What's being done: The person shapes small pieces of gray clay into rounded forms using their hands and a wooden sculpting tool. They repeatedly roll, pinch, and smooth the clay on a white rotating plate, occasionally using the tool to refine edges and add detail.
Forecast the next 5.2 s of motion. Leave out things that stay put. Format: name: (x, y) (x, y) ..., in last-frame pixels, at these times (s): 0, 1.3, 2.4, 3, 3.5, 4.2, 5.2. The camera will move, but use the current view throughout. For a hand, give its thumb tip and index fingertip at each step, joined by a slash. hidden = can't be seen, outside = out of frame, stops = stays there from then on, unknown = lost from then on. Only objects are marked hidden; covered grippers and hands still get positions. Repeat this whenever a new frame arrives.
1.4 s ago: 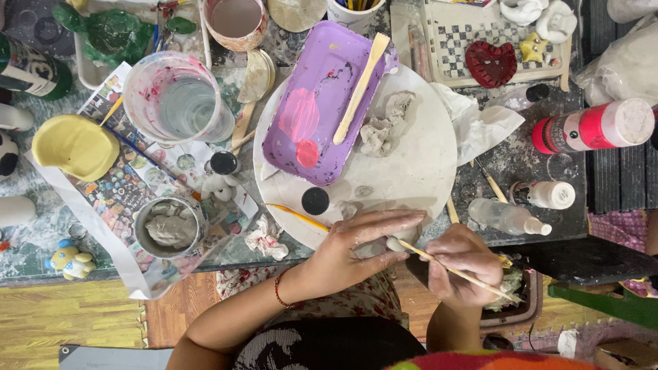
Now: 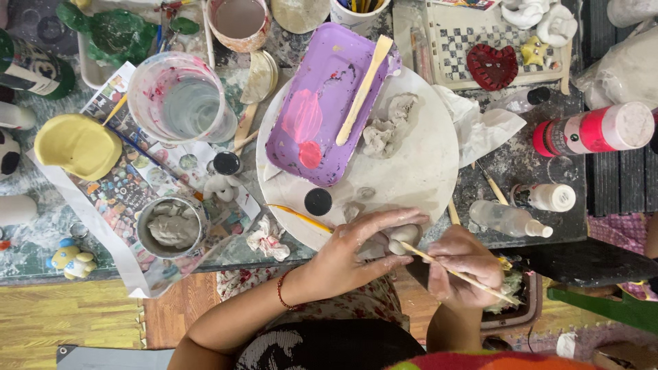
wooden sculpting tool: (459, 273) (462, 273) outside outside (641, 263) (560, 231) (589, 243)
small rounded gray clay figure: (403, 238) (402, 240) (426, 115) (441, 105) (467, 93) (472, 81) (482, 88)
left hand: (407, 266)/(417, 211) (408, 268)/(420, 221) (370, 110)/(447, 62) (371, 99)/(448, 9) (379, 108)/outside (392, 100)/outside (432, 123)/outside
right hand: (431, 264)/(446, 259) (437, 261)/(454, 260) outside (587, 210)/(636, 194) (570, 229)/(628, 199) (491, 182)/(536, 182) (518, 172)/(595, 176)

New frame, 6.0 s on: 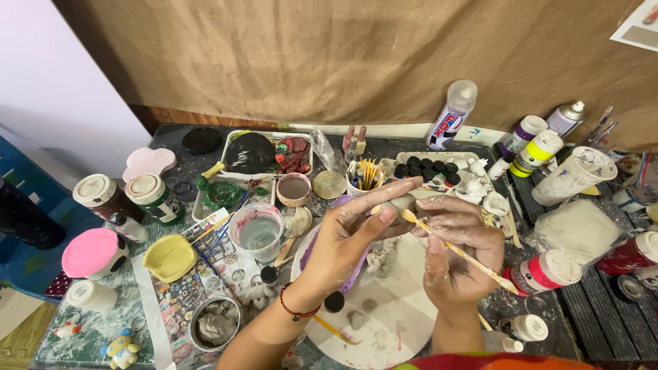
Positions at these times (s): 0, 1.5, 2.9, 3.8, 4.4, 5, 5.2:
wooden sculpting tool: (459, 251) (452, 253) (448, 259) (439, 261) (436, 258) (439, 258) (443, 259)
left hand: (390, 212)/(410, 186) (389, 225)/(400, 172) (387, 230)/(399, 174) (386, 237)/(402, 182) stops
right hand: (432, 234)/(452, 226) (426, 235)/(446, 231) (416, 237)/(428, 235) (410, 240)/(422, 242) (407, 239)/(421, 238) (414, 237)/(422, 240) (416, 238)/(423, 241)

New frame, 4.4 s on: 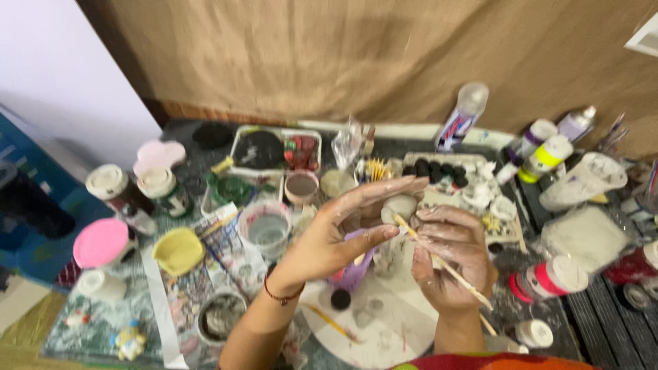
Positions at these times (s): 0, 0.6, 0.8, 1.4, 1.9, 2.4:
right hand: (414, 242)/(427, 241) (420, 240)/(429, 243) (422, 241)/(430, 244) (416, 243)/(428, 243) (424, 245)/(445, 242) (418, 244)/(438, 243)

